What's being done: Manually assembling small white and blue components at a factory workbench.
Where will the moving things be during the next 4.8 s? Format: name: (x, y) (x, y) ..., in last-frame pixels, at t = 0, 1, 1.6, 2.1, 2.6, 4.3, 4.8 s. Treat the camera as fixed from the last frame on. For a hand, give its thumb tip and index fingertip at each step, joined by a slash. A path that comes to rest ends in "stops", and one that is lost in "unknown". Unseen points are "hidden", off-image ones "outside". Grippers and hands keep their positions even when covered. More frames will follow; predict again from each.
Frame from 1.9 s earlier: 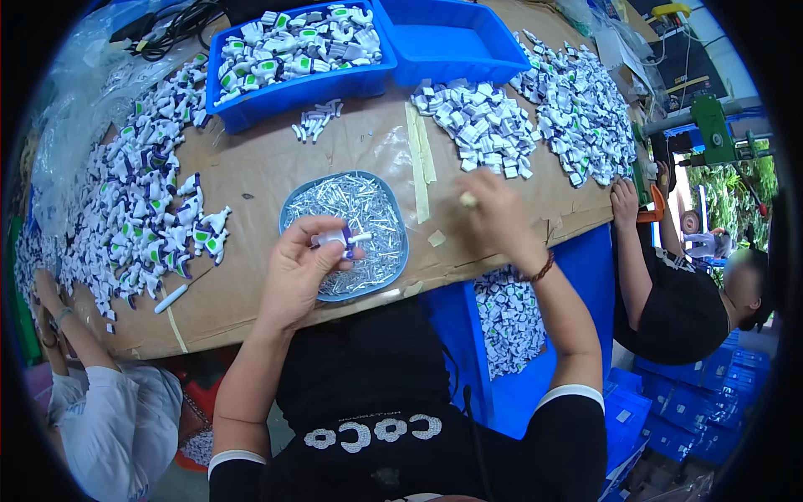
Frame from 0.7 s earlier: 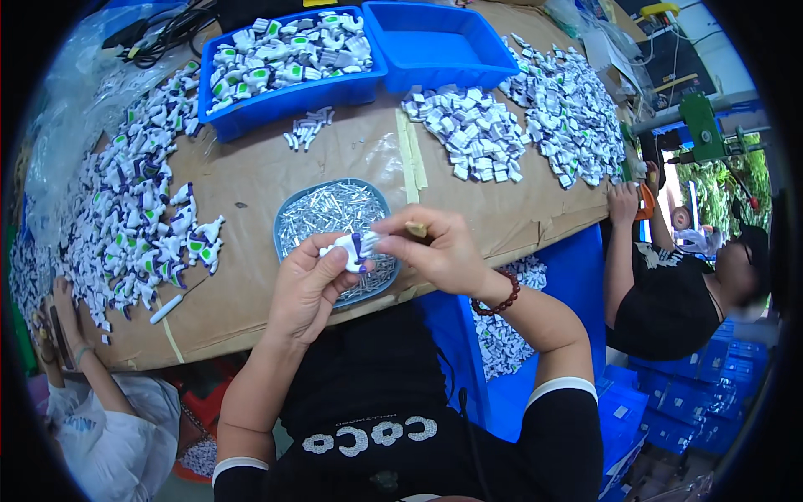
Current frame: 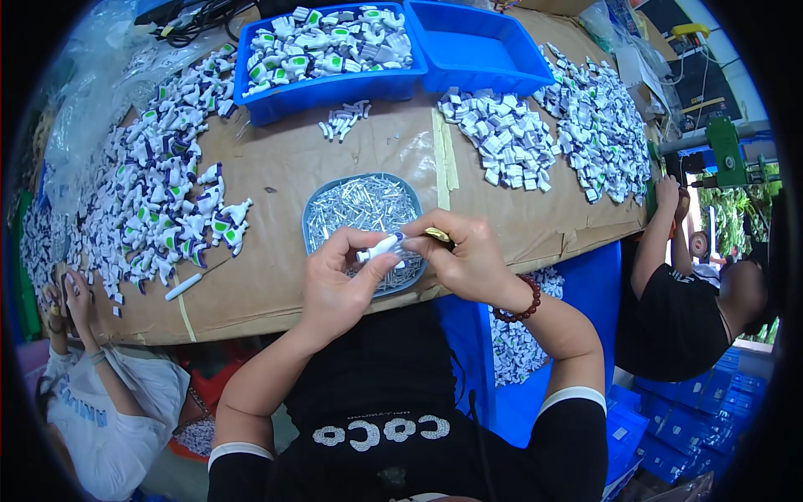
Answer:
awl with yellow taped handle: (437, 235) (398, 273) (442, 220) (447, 219) (451, 219) (404, 234) (404, 209)
white and purple toy body: (380, 247) (385, 265) (360, 36) hidden hidden hidden hidden
white and purple toy body: (236, 211) (236, 211) (236, 211) (236, 211) (245, 222) (352, 234) (345, 225)
left hand: (393, 260)/(386, 245) (377, 252)/(392, 271) (358, 7)/(371, 29) (263, 71)/(271, 69) (234, 232)/(240, 206) (347, 240)/(352, 218) (353, 232)/(354, 209)
right hand: (414, 244)/(406, 230) (395, 286)/(375, 236) (438, 234)/(423, 199) (419, 245)/(410, 225) (386, 247)/(389, 242) (387, 244)/(381, 235) (375, 222)/(367, 201)

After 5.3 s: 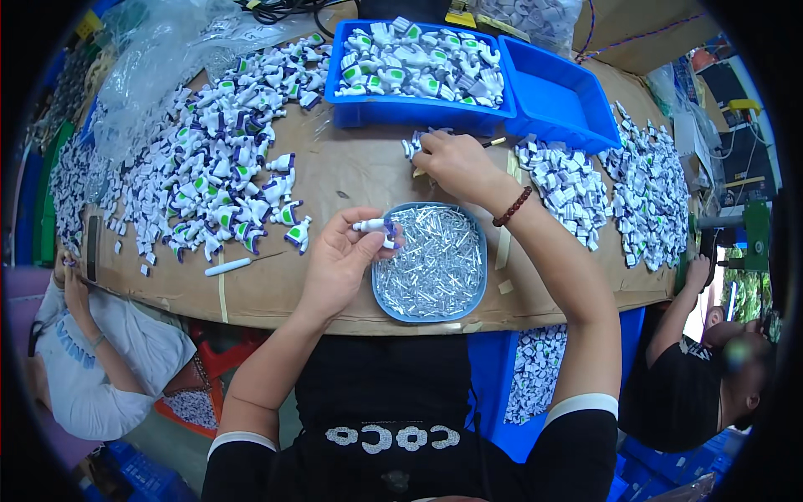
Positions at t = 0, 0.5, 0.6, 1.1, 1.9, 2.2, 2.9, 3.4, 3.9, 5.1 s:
awl with yellow taped handle: (494, 143) (487, 200) (485, 218) (483, 236) (470, 273) (467, 265) (459, 291) (501, 252) hidden (506, 227)
white and purple toy body: (378, 228) (405, 226) (410, 230) (418, 244) (422, 250) (434, 252) (436, 257) (425, 248) stops
small white plastic peg: hidden (436, 212) (441, 228) (441, 235) hidden hidden hidden (444, 256) (450, 259) (449, 250)
left hand: (379, 233)/(383, 215) (402, 229)/(407, 215) (407, 232)/(411, 217) (412, 241)/(422, 227) (415, 250)/(425, 239) (436, 283)/(440, 258) (432, 273)/(434, 256) (418, 253)/(424, 234) (417, 252)/(427, 238) (419, 246)/(431, 236)
right hand: (431, 168)/(426, 164) (446, 216)/(440, 202) (448, 236)/(441, 222) (453, 245)/(445, 231) (462, 268)/(446, 247) (464, 264)/(452, 250) (465, 278)/(457, 267) (510, 240)/(504, 221) (554, 182)/(558, 178) (466, 239)/(466, 226)

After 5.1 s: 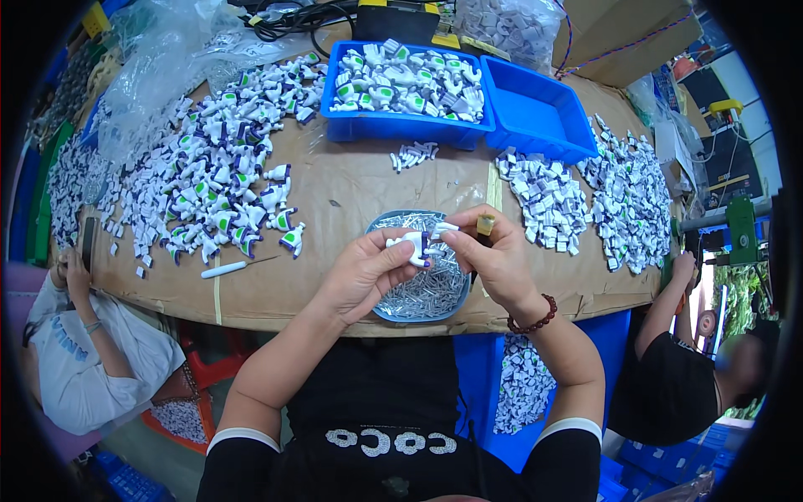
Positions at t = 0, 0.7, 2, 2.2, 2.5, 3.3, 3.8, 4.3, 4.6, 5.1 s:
awl with yellow taped handle: (484, 226) (475, 246) (441, 241) (436, 239) (436, 277) (424, 286) (431, 257) (432, 262) (426, 261) (423, 243)
white and purple toy body: (409, 247) (411, 248) (402, 252) (403, 243) (398, 258) (417, 273) (414, 250) (416, 259) (415, 250) (411, 233)
small ribbed plastic cap: (445, 230) (432, 247) (421, 245) (406, 237) hidden hidden hidden hidden hidden hidden
left hand: (406, 245)/(416, 237) (406, 248)/(412, 239) (411, 256)/(414, 240) (407, 244)/(414, 245) (395, 222)/(413, 257) (413, 257)/(418, 277) (414, 216)/(420, 256) (420, 223)/(426, 260) (408, 230)/(421, 258) (407, 213)/(420, 237)
right hand: (448, 238)/(448, 227) (439, 253)/(439, 244) (431, 252)/(428, 239) (438, 255)/(434, 219) (437, 287)/(425, 233) (428, 289)/(410, 248) (432, 269)/(419, 222) (431, 274)/(417, 223) (430, 268)/(414, 233) (426, 250)/(410, 217)

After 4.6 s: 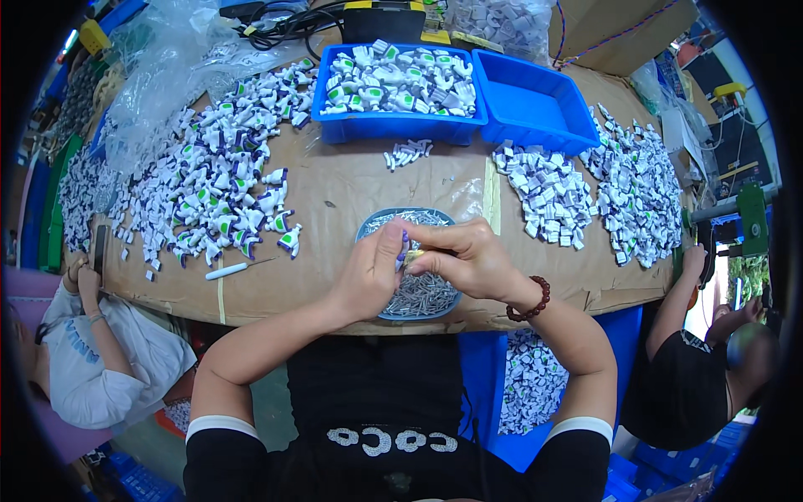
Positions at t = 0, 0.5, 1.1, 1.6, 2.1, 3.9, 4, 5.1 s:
awl with yellow taped handle: (414, 257) (410, 239) (420, 238) (442, 197) (415, 239) (473, 211) (476, 211) (435, 256)
white and purple toy body: (403, 246) (399, 230) (402, 239) (393, 212) (397, 230) hidden hidden hidden
white and purple toy body: (290, 238) (290, 238) (290, 238) (290, 238) (290, 238) (290, 238) (290, 238) (307, 212)
left hand: (393, 226)/(411, 254) (393, 209)/(410, 233) (414, 250)/(415, 254) (399, 218)/(409, 216) (395, 200)/(412, 238) (395, 102)/(395, 91) (394, 104)/(394, 93) (314, 227)/(326, 211)
right hand: (418, 264)/(401, 229) (414, 245)/(397, 214) (420, 237)/(421, 233) (437, 215)/(428, 189) (411, 252)/(398, 203) (471, 216)/(454, 212) (473, 216)/(456, 211) (439, 262)/(437, 254)

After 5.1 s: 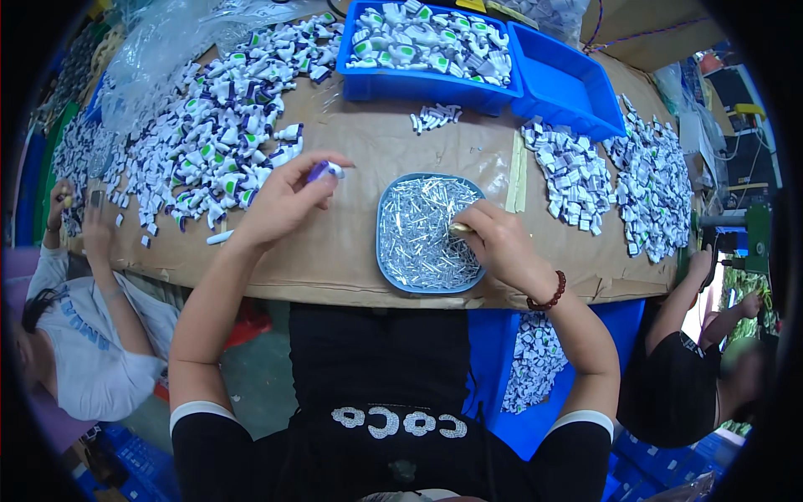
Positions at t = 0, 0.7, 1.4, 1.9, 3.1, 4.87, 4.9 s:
awl with yellow taped handle: (460, 228) (458, 241) (482, 233) (473, 228) (462, 111) (468, 252) (467, 254)
white and purple toy body: (325, 172) (394, 211) (424, 218) (425, 215) (373, 177) (427, 223) (427, 223)
left hand: (332, 189)/(345, 172) (404, 222)/(412, 202) (426, 225)/(429, 210) (426, 223)/(428, 207) (376, 186)/(383, 172) (433, 245)/(438, 230) (432, 244)/(438, 230)
right hand: (463, 234)/(463, 226) (458, 248)/(460, 242) (460, 243)/(458, 237) (452, 232)/(452, 225) (445, 126)/(448, 123) (472, 240)/(453, 223) (473, 241)/(453, 224)

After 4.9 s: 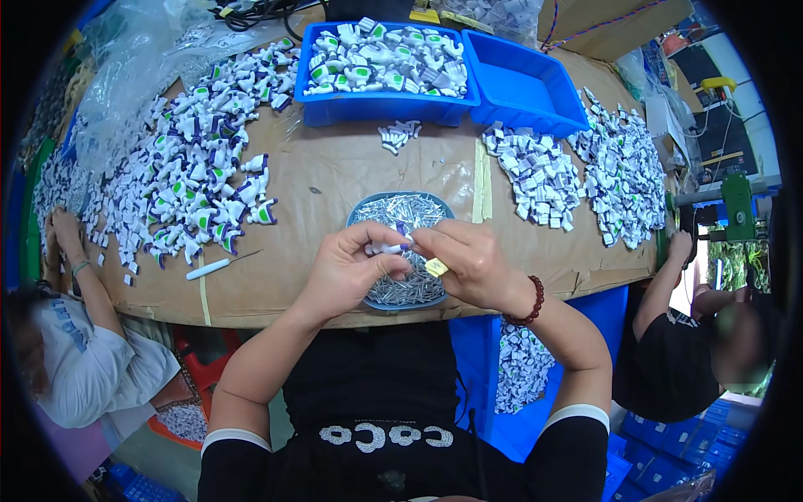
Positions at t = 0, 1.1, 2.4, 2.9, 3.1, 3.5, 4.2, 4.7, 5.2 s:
awl with yellow taped handle: (435, 267) (524, 209) (473, 230) (468, 241) (459, 238) (452, 214) (417, 266) (411, 251) (484, 206)
white and purple toy body: (393, 242) (402, 245) (405, 241) (409, 248) (402, 244) (395, 233) (400, 249) (405, 245) hidden
small ribbed plastic cap: hidden hidden (428, 235) (431, 242) (424, 236) (400, 222) hidden hidden hidden
left hand: (400, 261)/(404, 247) (402, 249)/(410, 233) (399, 238)/(408, 228) (414, 252)/(415, 239) (413, 255)/(410, 242) (398, 234)/(405, 235) (391, 227)/(409, 254) (400, 225)/(409, 241) (455, 43)/(450, 34)
right hand: (440, 254)/(418, 240) (522, 217)/(527, 214) (437, 242)/(436, 230) (438, 251)/(437, 241) (433, 247)/(432, 235) (442, 228)/(433, 196) (412, 280)/(397, 227) (408, 263)/(399, 222) (475, 215)/(463, 192)

